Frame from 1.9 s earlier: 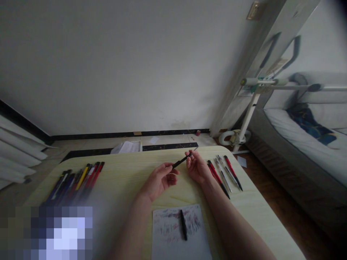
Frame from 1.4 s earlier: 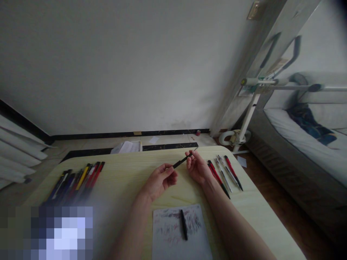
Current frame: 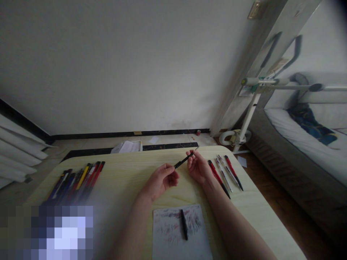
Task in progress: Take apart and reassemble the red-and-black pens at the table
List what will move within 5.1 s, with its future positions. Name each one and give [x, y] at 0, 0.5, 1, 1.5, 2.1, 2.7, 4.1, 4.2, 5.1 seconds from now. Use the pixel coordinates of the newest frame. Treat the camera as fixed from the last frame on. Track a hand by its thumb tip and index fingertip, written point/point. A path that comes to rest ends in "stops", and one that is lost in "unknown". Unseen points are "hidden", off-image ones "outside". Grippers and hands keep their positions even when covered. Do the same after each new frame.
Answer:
black pen barrel with refill: [182, 162] [180, 165] [179, 164] [180, 164] [180, 167] [180, 167] [181, 169] [181, 169] [173, 167]
left hand: [174, 169]/[173, 171] [175, 170]/[178, 170] [175, 170]/[176, 170] [175, 169]/[177, 170] [177, 171]/[177, 172] [177, 171]/[177, 171] [180, 173]/[182, 173] [182, 174]/[185, 175] [177, 170]/[178, 167]
right hand: [193, 152]/[192, 152] [189, 155]/[186, 151] [188, 154]/[185, 153] [192, 152]/[191, 150] [188, 154]/[188, 156] [186, 156]/[187, 157] [192, 153]/[191, 153] [192, 152]/[191, 152] [175, 158]/[174, 158]

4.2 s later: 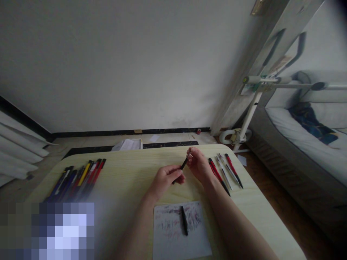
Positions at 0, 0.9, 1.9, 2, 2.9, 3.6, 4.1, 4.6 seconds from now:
black pen barrel with refill: [182, 167] [175, 164] stops
left hand: [183, 171]/[185, 173] [178, 168]/[179, 165] [178, 169]/[179, 168] [178, 169]/[179, 168] [177, 168]/[179, 165] [177, 167]/[179, 164] [178, 168]/[179, 165] [177, 168]/[177, 168]
right hand: [193, 150]/[192, 150] [176, 156]/[176, 156] [178, 156]/[177, 157] stops

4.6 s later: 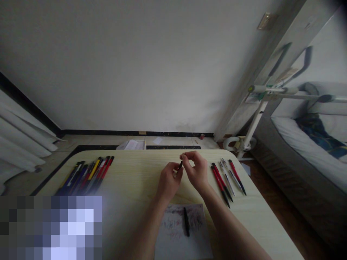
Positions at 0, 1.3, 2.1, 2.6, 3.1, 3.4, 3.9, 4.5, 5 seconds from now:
black pen barrel with refill: [179, 166] [179, 166] [180, 165] [175, 161] [173, 160] [172, 160] [171, 162] [171, 158] [171, 157]
black pen grip section: [187, 221] [187, 221] [187, 221] [187, 221] [187, 222] [187, 217] [184, 202] [193, 174] [201, 170]
left hand: [181, 169]/[181, 169] [181, 169]/[182, 168] [183, 168]/[182, 167] [178, 166]/[178, 165] [176, 165]/[175, 164] [174, 165]/[175, 165] [173, 165]/[175, 165] [174, 162]/[175, 162] [175, 161]/[174, 162]
right hand: [184, 157]/[183, 158] [182, 158]/[182, 159] [187, 153]/[187, 155] [184, 206]/[194, 211] [186, 216]/[190, 219] [189, 211]/[192, 218] [183, 192]/[184, 201] [196, 169]/[196, 172] [207, 168]/[204, 168]

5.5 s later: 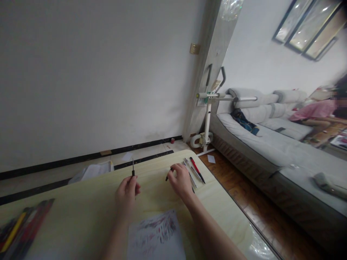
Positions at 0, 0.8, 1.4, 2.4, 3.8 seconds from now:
black pen barrel with refill: [133, 174] [133, 175] [143, 181] [146, 187] [136, 183]
black pen grip section: [168, 176] [178, 170] [158, 184] [171, 167] [160, 176]
left hand: [137, 178]/[137, 179] [137, 178]/[138, 179] [148, 184]/[148, 181] [150, 187]/[153, 186] [137, 181]/[135, 182]
right hand: [172, 172]/[170, 173] [183, 166]/[181, 167] [161, 179]/[158, 182] [176, 166]/[175, 169] [163, 177]/[161, 177]

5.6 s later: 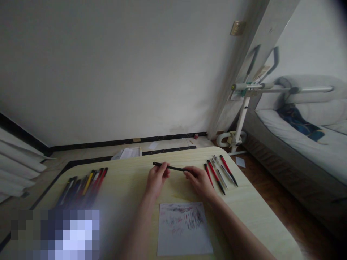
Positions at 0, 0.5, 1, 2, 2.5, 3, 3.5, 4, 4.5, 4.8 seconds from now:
right hand: [186, 173]/[182, 170] [185, 172]/[182, 178] [183, 174]/[181, 168] [184, 174]/[183, 174] [184, 173]/[183, 177] [184, 173]/[184, 179] [184, 171]/[184, 180] [183, 175]/[183, 171] [184, 173]/[184, 173] [184, 171]/[184, 177]

